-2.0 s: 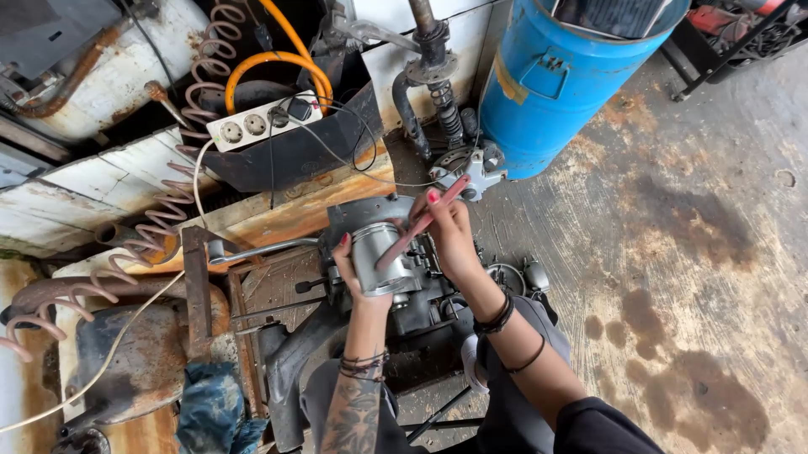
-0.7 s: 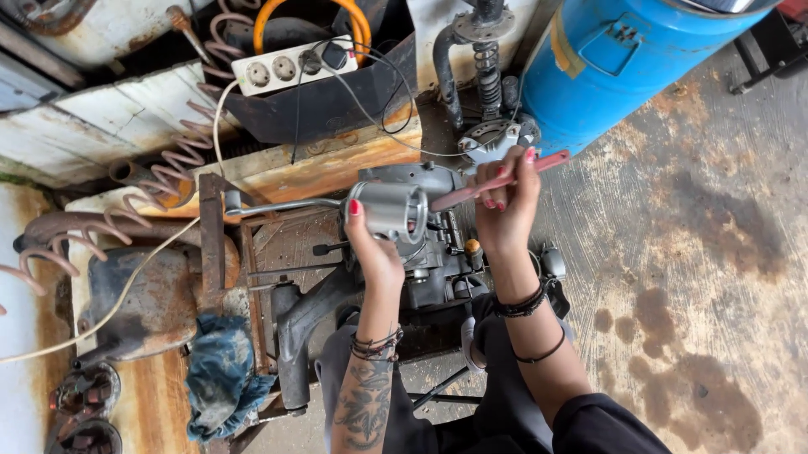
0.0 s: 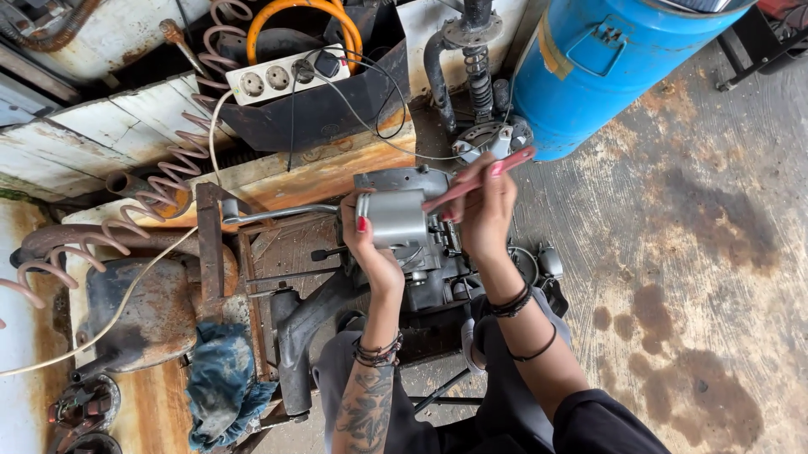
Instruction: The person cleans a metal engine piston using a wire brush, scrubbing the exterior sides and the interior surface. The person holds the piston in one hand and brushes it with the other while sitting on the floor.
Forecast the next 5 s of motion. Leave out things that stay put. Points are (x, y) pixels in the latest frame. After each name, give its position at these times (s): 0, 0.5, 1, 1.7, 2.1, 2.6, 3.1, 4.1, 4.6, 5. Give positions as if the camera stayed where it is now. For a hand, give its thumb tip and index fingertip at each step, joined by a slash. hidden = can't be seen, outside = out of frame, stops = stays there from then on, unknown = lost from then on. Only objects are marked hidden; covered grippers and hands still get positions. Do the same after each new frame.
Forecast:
silver metal engine piston: (391, 218) (387, 230) (444, 241) (439, 270) (441, 272) (426, 262) stops
red-handled wire brush: (476, 182) (463, 194) (497, 183) (466, 222) (463, 233) (482, 209) (473, 223) (469, 223) (476, 213) (476, 218)
left hand: (362, 214)/(373, 190) (353, 225)/(366, 200) (425, 220)/(442, 218) (427, 231)/(465, 231) (430, 225)/(457, 232) (398, 221)/(434, 229) (409, 220)/(440, 225) (411, 222)/(450, 223) stops
right hand: (499, 163)/(462, 179) (471, 184)/(445, 203) (526, 158)/(494, 185) (484, 181)/(464, 212) (467, 189)/(458, 221) (489, 171)/(472, 197) (482, 190)/(456, 210) (471, 189)/(442, 196) (485, 178)/(455, 189) (480, 187)/(456, 199)

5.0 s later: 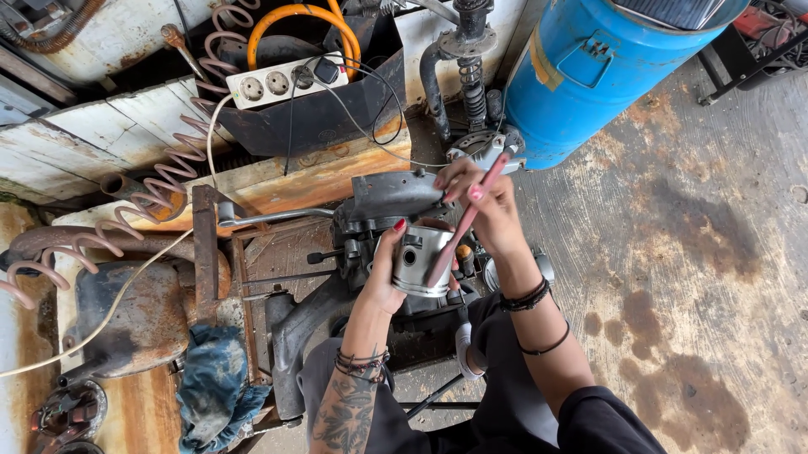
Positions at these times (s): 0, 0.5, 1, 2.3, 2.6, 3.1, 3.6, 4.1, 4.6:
red-handled wire brush: (468, 218) (473, 217) (457, 238) (475, 216) (480, 207) (472, 214) (478, 209) (478, 214) (474, 222)
right hand: (472, 188)/(449, 200) (478, 189)/(459, 203) (464, 217)/(449, 226) (480, 185)/(468, 203) (487, 174)/(477, 191) (482, 178)/(473, 201) (513, 181)/(484, 193) (527, 199)/(491, 202) (530, 203)/(489, 215)

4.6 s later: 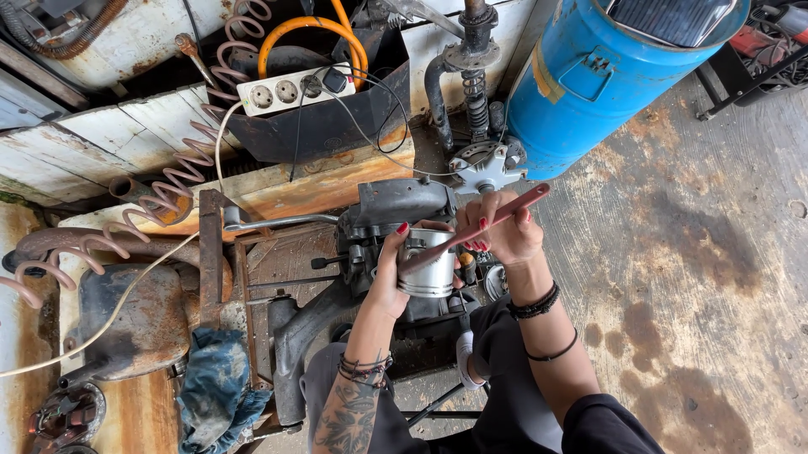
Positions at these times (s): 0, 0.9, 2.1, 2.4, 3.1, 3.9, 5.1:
red-handled wire brush: (475, 230) (468, 227) (480, 211) (472, 231) (480, 217) (472, 225) (478, 216)
right hand: (529, 211)/(489, 223) (508, 198)/(479, 219) (507, 180)/(493, 201) (493, 199)/(481, 224) (501, 187)/(488, 212) (489, 193)/(480, 219) (493, 183)/(485, 210)

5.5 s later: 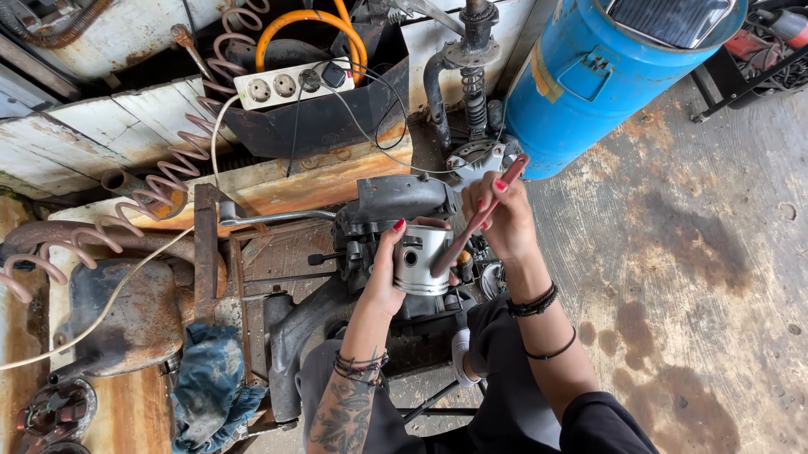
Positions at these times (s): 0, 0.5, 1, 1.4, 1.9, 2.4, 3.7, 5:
silver metal engine piston: (423, 260) (427, 260) (426, 259) (426, 260) (423, 258) (423, 258) (418, 255) (404, 350)
red-handled wire brush: (481, 214) (473, 229) (470, 232) (471, 225) (475, 212) (482, 208) (477, 206) (465, 310)
left hand: (406, 222)/(453, 225) (408, 223)/(450, 226) (404, 223)/(447, 228) (408, 223)/(450, 225) (403, 222)/(448, 224) (402, 223)/(446, 226) (395, 221)/(442, 222) (374, 309)/(402, 311)
right hand: (498, 181)/(487, 208) (484, 195)/(475, 222) (480, 195)/(470, 221) (486, 194)/(473, 215) (495, 183)/(481, 203) (499, 176)/(487, 199) (498, 173)/(483, 196) (488, 275)/(474, 299)

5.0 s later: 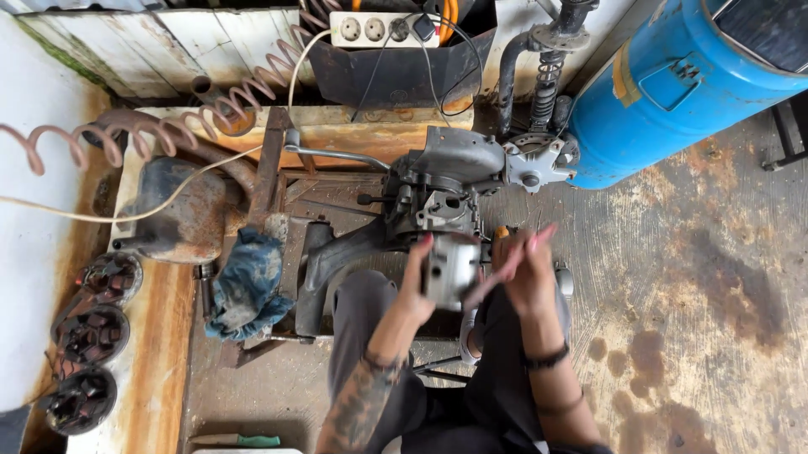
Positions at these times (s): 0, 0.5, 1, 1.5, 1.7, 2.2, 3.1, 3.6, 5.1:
silver metal engine piston: (451, 271) (481, 415) (479, 433) (476, 425) (478, 437) (472, 431) outside (473, 448) outside
red-handled wire brush: (509, 266) (522, 390) (523, 390) (522, 398) (533, 400) (532, 391) (558, 367) (546, 355) outside
left hand: (439, 225)/(457, 241) (465, 377)/(485, 384) (468, 392)/(495, 396) (463, 387)/(484, 389) (470, 401)/(496, 402) (462, 397)/(489, 401) (477, 420)/(500, 430) (468, 410)/(493, 418) outside/(374, 408)
right hand: (541, 240)/(520, 259) (532, 361)/(516, 376) (529, 362)/(520, 379) (530, 369)/(518, 390) (547, 378)/(532, 392) (554, 379)/(539, 382) (585, 354)/(569, 358) (571, 342)/(557, 344) outside

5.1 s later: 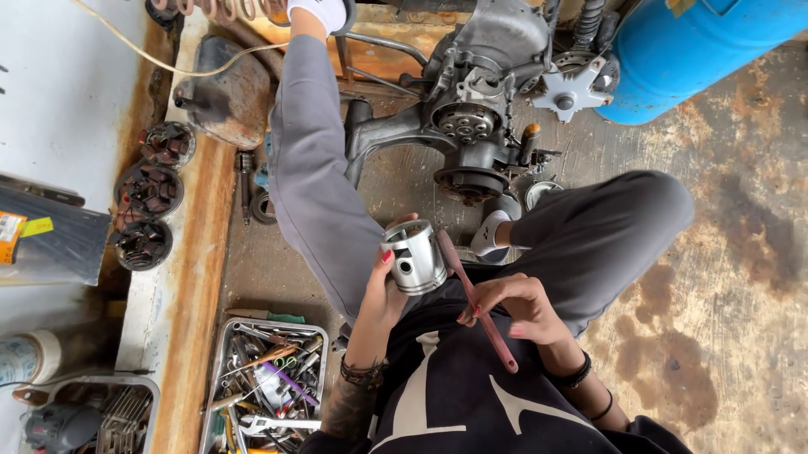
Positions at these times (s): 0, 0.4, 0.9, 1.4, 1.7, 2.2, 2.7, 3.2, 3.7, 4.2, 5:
silver metal engine piston: (415, 259) (429, 265) (425, 264) (429, 268) (437, 269) (432, 267) (437, 274) (437, 274) (448, 277) (459, 266) (459, 277)
red-handled wire brush: (476, 303) (468, 299) (471, 302) (472, 304) (476, 303) (474, 303) (485, 298) (485, 290) (490, 298) (506, 274) (503, 298)
left hand: (384, 248)/(412, 220) (406, 236)/(433, 218) (399, 236)/(423, 238) (409, 229)/(433, 232) (418, 232)/(444, 236) (408, 232)/(434, 234) (415, 241)/(442, 242) (417, 241)/(444, 236) (425, 254)/(461, 238) (443, 235)/(460, 226) (438, 253)/(475, 239)
right hand: (517, 337)/(475, 316) (470, 325)/(465, 325) (475, 324)/(470, 328) (476, 325)/(471, 331) (479, 324)/(476, 331) (477, 322)/(474, 329) (488, 316)/(489, 323) (496, 307)/(492, 314) (496, 310)/(501, 318) (507, 273)/(500, 270) (507, 298)/(507, 298)

